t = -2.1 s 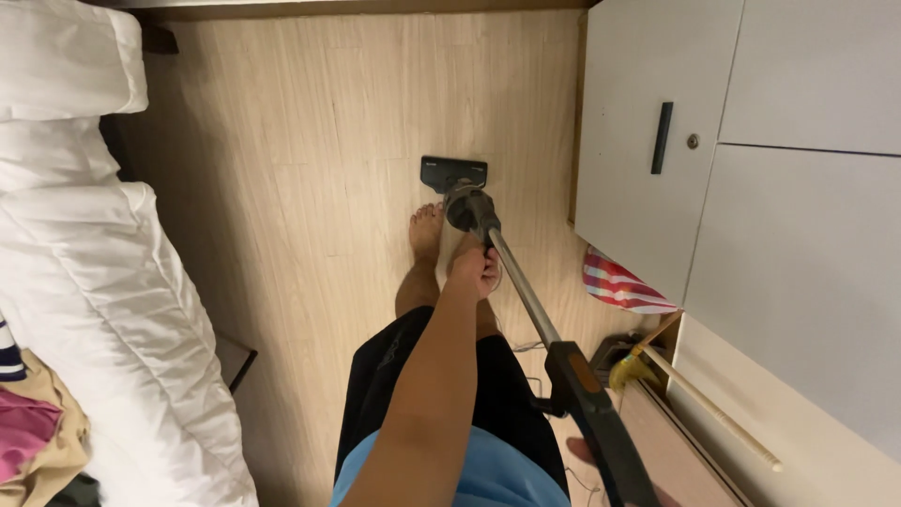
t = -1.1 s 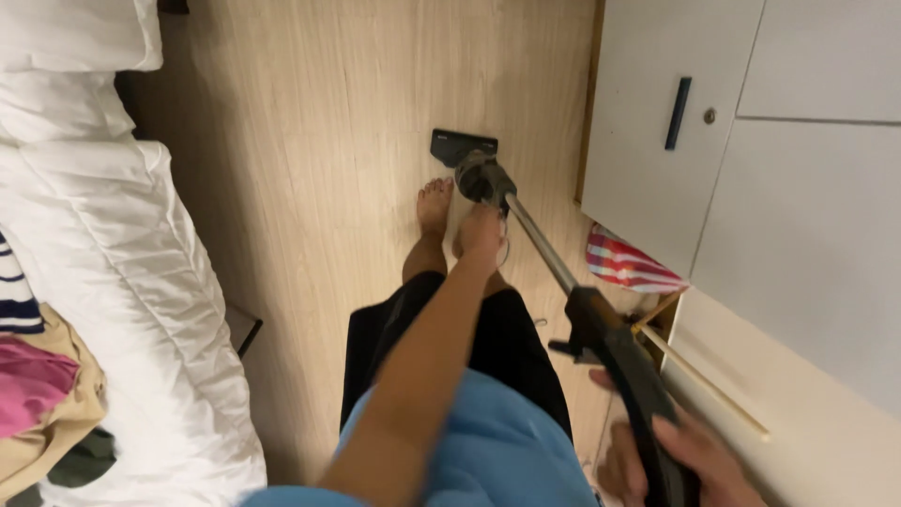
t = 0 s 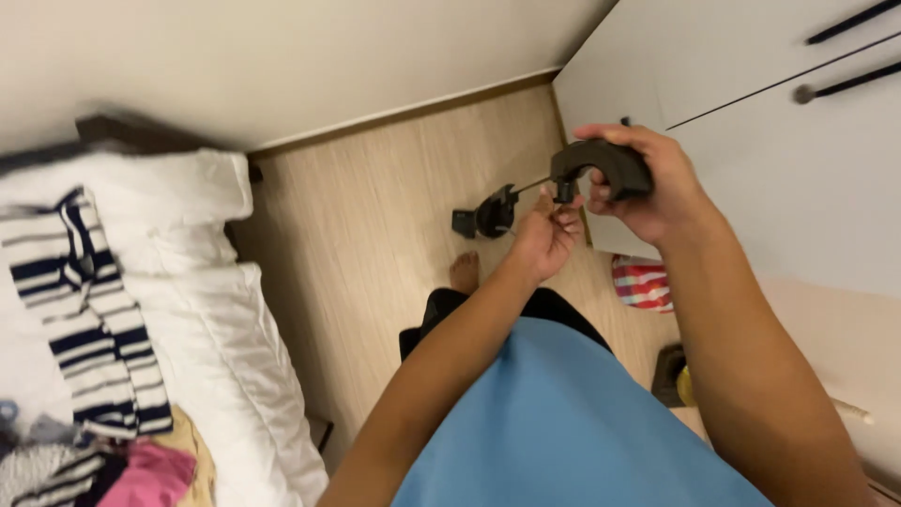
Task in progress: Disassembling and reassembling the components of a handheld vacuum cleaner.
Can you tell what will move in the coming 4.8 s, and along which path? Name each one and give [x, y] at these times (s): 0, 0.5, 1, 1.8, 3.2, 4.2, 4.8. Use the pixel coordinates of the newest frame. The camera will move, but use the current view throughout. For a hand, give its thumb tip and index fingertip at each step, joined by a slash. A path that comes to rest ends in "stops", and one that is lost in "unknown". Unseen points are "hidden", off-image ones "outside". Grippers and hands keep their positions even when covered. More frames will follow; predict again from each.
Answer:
black corded stick vacuum cleaner: [542, 182] [555, 169] [550, 197] [552, 309] [538, 347] [530, 334] [536, 349]
left hand: [546, 189]/[568, 196] [526, 190]/[547, 192] [492, 219]/[501, 216] [484, 305]/[487, 306] [509, 315]/[503, 312] [498, 293]/[504, 314] [499, 311]/[506, 313]
right hand: [610, 133]/[580, 136] [586, 122]/[561, 135] [581, 176]/[562, 169] [601, 407]/[601, 405] outside/[698, 488] [609, 470]/[612, 439] outside/[595, 457]

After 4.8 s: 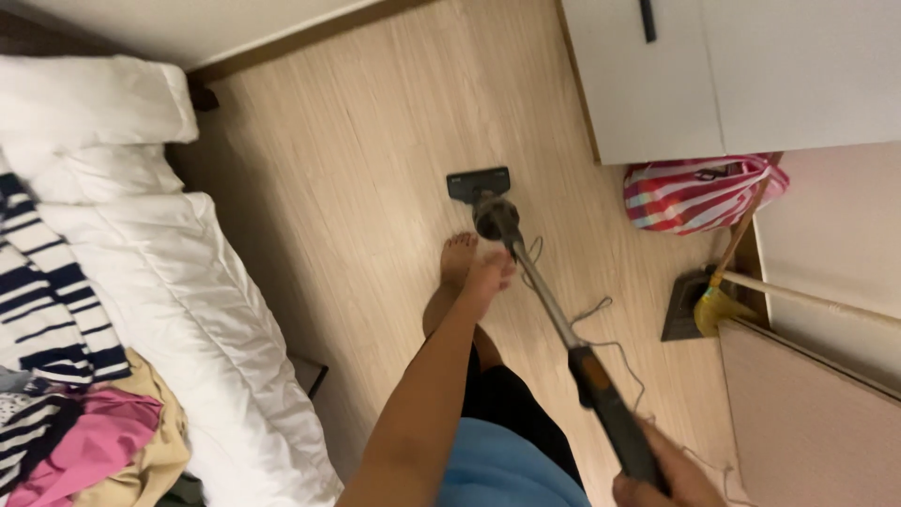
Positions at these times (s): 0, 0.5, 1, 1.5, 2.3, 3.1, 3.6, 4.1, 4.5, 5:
black corded stick vacuum cleaner: [545, 297] [553, 327] [555, 312] [558, 318] [557, 334] [550, 321] [544, 330] [548, 312] [545, 284] [555, 286]
left hand: [501, 254]/[509, 255] [469, 294]/[476, 296] [472, 280]/[484, 299] [493, 256]/[504, 260] [499, 258]/[516, 298] [510, 273]/[515, 275] [491, 261]/[510, 277] [493, 253]/[515, 268] [506, 264]/[511, 258] [517, 262]/[512, 256]
right hand: [620, 479]/[621, 417] [596, 453]/[602, 419] [618, 451]/[611, 404] outside/[668, 441] outside/[660, 461] outside/[655, 462] outside/[639, 448] [656, 506]/[644, 439] [662, 456]/[644, 381] [718, 479]/[699, 408]

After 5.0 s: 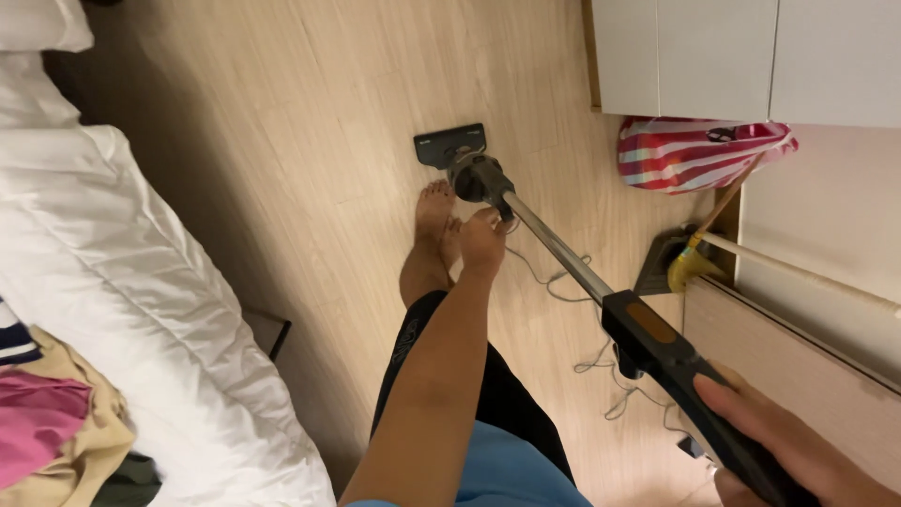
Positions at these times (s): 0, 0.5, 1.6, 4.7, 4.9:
black corded stick vacuum cleaner: [559, 249] [562, 247] [570, 226] [749, 479] [718, 506]
left hand: [513, 219]/[507, 212] [521, 215]/[513, 224] [500, 175]/[515, 205] [616, 386]/[658, 359] [586, 442]/[651, 418]
right hand: [726, 461]/[714, 390] [715, 444]/[703, 370] [747, 435]/[744, 359] outside outside

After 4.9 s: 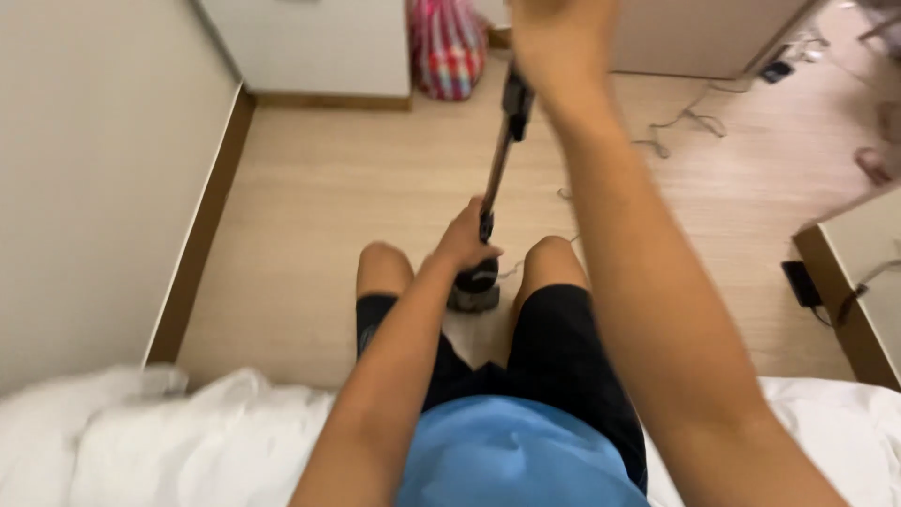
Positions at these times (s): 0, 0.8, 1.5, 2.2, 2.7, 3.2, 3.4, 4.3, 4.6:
black corded stick vacuum cleaner: [500, 166] [457, 172] [437, 162] [442, 165] [444, 169] [444, 153] [446, 165] [447, 145] [451, 153]
left hand: [499, 250]/[484, 195] [460, 242]/[446, 199] [450, 224]/[434, 194] [447, 223]/[432, 197] [446, 230]/[434, 203] [444, 221]/[433, 199] [442, 222]/[433, 197] [457, 229]/[433, 192] [459, 237]/[439, 193]
right hand: outside [479, 156]/[469, 132] [427, 86]/[467, 98] [431, 84]/[460, 108] [435, 81]/[456, 123] [464, 67]/[424, 142] [431, 93]/[450, 118] outside outside/[451, 16]

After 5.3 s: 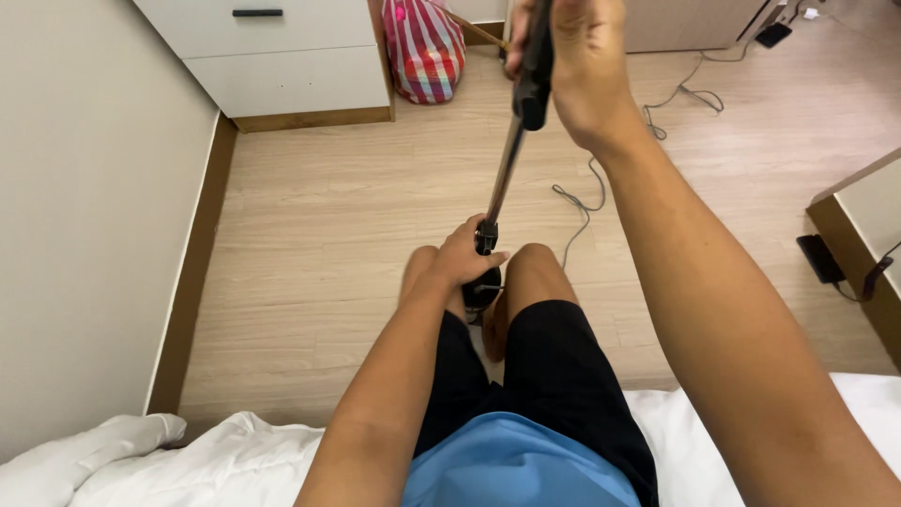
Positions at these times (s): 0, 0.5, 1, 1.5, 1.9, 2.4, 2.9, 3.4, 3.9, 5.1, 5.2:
black corded stick vacuum cleaner: [505, 169] [509, 179] [503, 181] [496, 186] [495, 185] [496, 177] [496, 177] [508, 146] [495, 171] [485, 181] [486, 185]
left hand: [508, 256]/[484, 214] [497, 234]/[490, 221] [497, 229]/[484, 225] [489, 230]/[483, 222] [491, 224]/[486, 224] [494, 222]/[487, 221] [491, 221]/[485, 219] [488, 224]/[482, 219] stops
right hand: outside/[528, 33] [586, 41]/[540, 39] [539, 147]/[556, 85] [538, 130]/[554, 92] [480, 113]/[533, 128] [546, 111]/[506, 157] [514, 104]/[525, 144] [501, 135]/[500, 143] [515, 98]/[524, 141] [460, 128]/[520, 67] [448, 130]/[493, 81]

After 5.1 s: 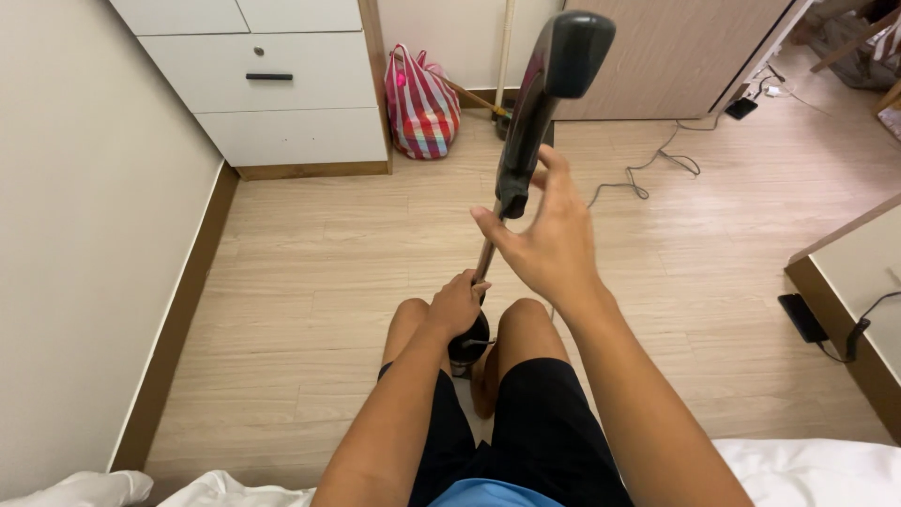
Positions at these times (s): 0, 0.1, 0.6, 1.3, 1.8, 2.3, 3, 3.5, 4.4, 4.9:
left hand: [486, 282]/[479, 282] [487, 283]/[482, 280] [490, 286]/[480, 294] [489, 331]/[481, 273] [488, 298]/[481, 281] [485, 297]/[478, 280] [490, 323]/[473, 275] [492, 320]/[475, 275] [491, 317]/[473, 273] [491, 314]/[466, 260]
right hand: [475, 206]/[533, 155] [462, 205]/[504, 161] [478, 183]/[496, 191] [475, 195]/[492, 190] [475, 192]/[493, 200] [483, 215]/[526, 156] [519, 226]/[493, 177] [483, 220]/[519, 176] [507, 240]/[534, 162] [494, 215]/[506, 196]

